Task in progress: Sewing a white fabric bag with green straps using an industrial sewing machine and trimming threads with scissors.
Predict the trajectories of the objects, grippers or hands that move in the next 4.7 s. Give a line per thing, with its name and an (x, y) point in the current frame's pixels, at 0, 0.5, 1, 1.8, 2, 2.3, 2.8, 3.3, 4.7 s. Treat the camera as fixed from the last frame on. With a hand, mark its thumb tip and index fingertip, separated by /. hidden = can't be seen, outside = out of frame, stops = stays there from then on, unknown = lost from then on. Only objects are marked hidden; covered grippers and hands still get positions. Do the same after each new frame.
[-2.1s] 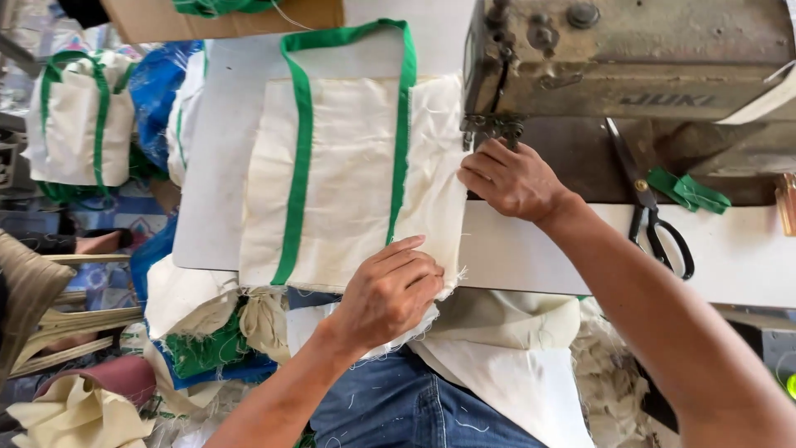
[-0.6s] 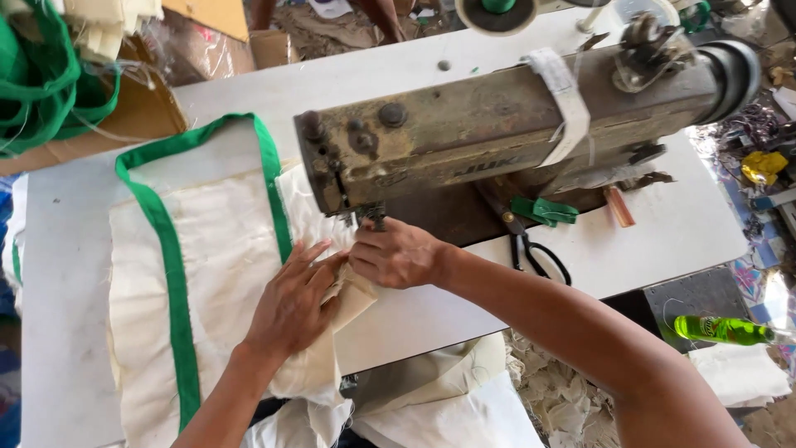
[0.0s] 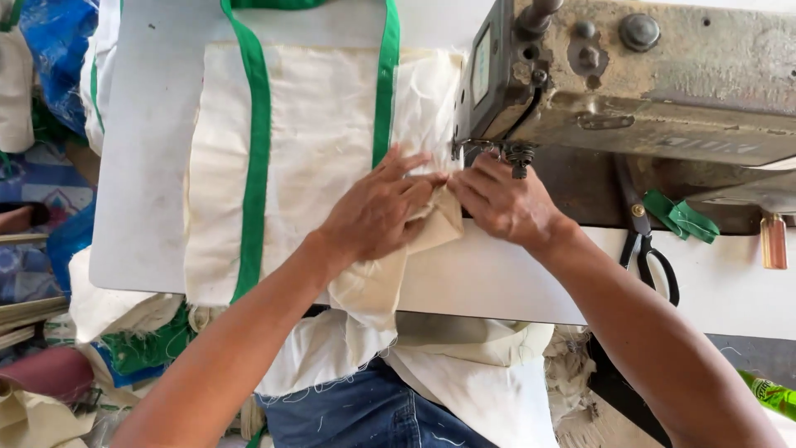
white fabric bag with green straps: (321, 174) (324, 165) (329, 173) (346, 171) (357, 179) (364, 179) (364, 180) (347, 162) (330, 151)
left hand: (429, 219)/(430, 198) (428, 213)/(430, 190) (454, 293)/(438, 303) (452, 292)/(434, 304) (450, 293)/(429, 302) (440, 289)/(421, 298) (440, 291)/(424, 300) (445, 294)/(431, 298) (434, 262)/(424, 274)
right hand: (449, 189)/(454, 191) (456, 174)/(459, 174) (478, 161)/(480, 179) (489, 197)/(478, 188) (486, 196)/(477, 182) (480, 201)/(472, 181) (472, 208)/(471, 185) (479, 204)/(475, 177) (713, 245)/(756, 202)

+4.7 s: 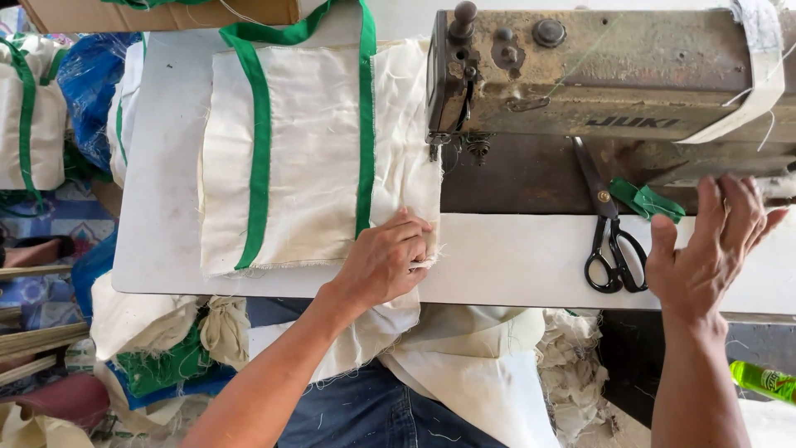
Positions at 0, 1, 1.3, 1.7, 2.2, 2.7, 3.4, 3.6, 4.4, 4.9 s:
left hand: (420, 254)/(409, 264) (422, 266)/(414, 279) (423, 266)/(414, 269) (425, 261)/(420, 260) (428, 260)/(427, 257) (421, 251)/(413, 271) (412, 239)/(390, 267) (427, 265)/(422, 267) (444, 284)/(427, 275) (431, 247)/(436, 221)
right hand: (663, 217)/(703, 180) (652, 233)/(700, 191) (499, 264)/(521, 235) (462, 259)/(467, 239) (443, 257)/(451, 248) (437, 261)/(440, 259) (432, 261)/(438, 266) (437, 266)/(443, 267) (438, 311)/(445, 273) (440, 311)/(440, 272)

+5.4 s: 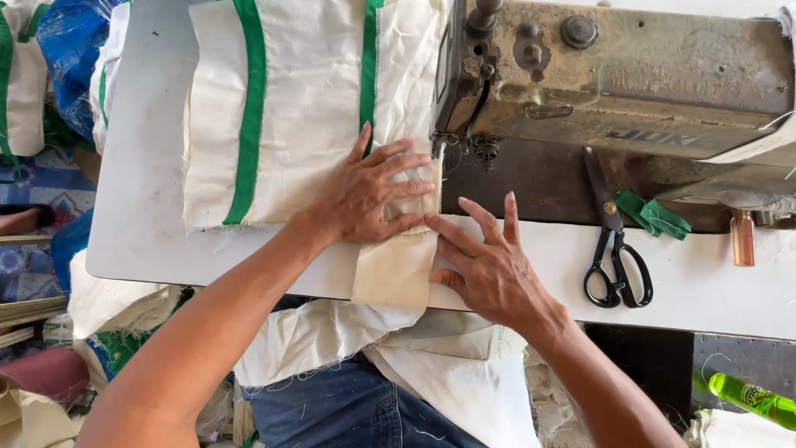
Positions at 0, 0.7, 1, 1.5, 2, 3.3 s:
white fabric bag with green straps: (311, 112) (314, 93) (316, 79) (319, 87) (323, 83) (329, 90)
left hand: (423, 221)/(433, 193) (423, 196)/(424, 183) (421, 179)/(423, 174) (432, 197)/(429, 184) (435, 192)/(430, 187) (430, 170)/(430, 165)
right hand: (424, 284)/(433, 245) (423, 262)/(434, 217) (427, 241)/(438, 198) (430, 241)/(443, 199) (427, 245)/(445, 203) (437, 208)/(443, 173)

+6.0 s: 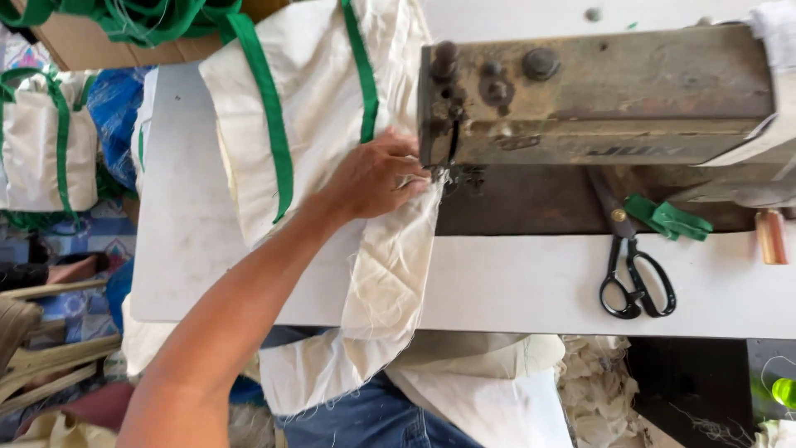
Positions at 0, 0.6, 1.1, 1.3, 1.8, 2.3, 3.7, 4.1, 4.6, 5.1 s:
white fabric bag with green straps: (323, 118) (312, 200) (344, 295) (344, 292) (345, 296) (347, 309) (342, 271) (342, 271) (337, 287) (336, 293)
left hand: (424, 175)/(426, 168) (322, 212)/(294, 178) (396, 308)/(367, 286) (426, 236)/(425, 213) (369, 162)/(379, 169) (339, 260)/(363, 244) (315, 239)/(333, 212) (313, 237)/(317, 209) (310, 263)/(321, 215) (362, 359)/(368, 261)

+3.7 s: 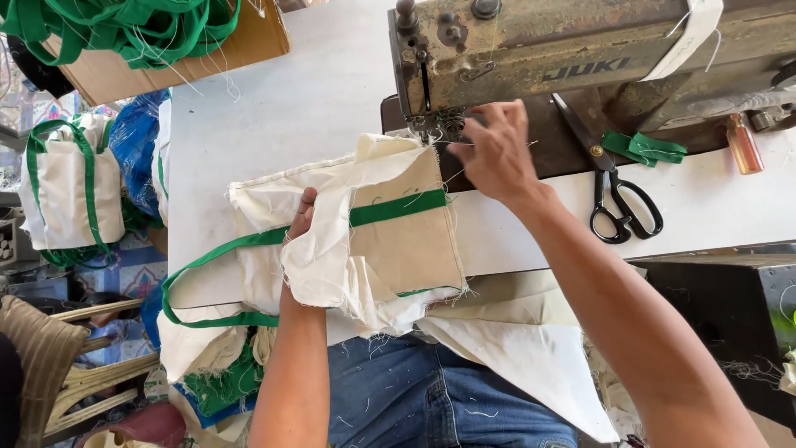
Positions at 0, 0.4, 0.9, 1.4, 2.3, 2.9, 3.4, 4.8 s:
left hand: (323, 214)/(337, 190) (322, 216)/(323, 192) (320, 225)/(326, 185) (374, 302)/(371, 219) (407, 153)/(400, 138) (398, 146)/(403, 152) (398, 148)/(400, 152) (394, 130)/(389, 135)
right hand: (452, 148)/(465, 127) (489, 140)/(495, 145) (462, 158)/(482, 126) (467, 232)/(473, 218) (453, 302)/(455, 328) (442, 309)/(468, 331) (441, 305)/(451, 313) (432, 301)/(451, 318)

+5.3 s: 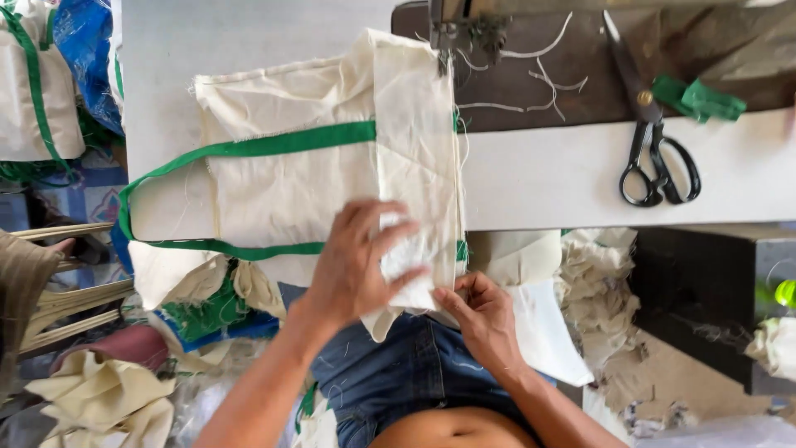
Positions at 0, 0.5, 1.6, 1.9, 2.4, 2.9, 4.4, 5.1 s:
white fabric bag with green straps: (336, 174) (338, 186) (351, 200) (344, 200) (343, 196) (339, 193) (349, 191) (352, 193)
left hand: (429, 265)/(417, 225) (413, 333)/(373, 274) (433, 349)/(436, 316) (422, 344)/(430, 314) (415, 336)/(423, 303) (424, 331)/(418, 310) (423, 326)/(418, 305) (442, 339)/(438, 316)
right hand: (440, 290)/(452, 295) (459, 300)/(450, 297) (460, 311)/(471, 282) (457, 314)/(472, 274) (452, 317)/(469, 273) (545, 258)/(556, 234) (453, 305)/(462, 275) (464, 314)/(473, 287)

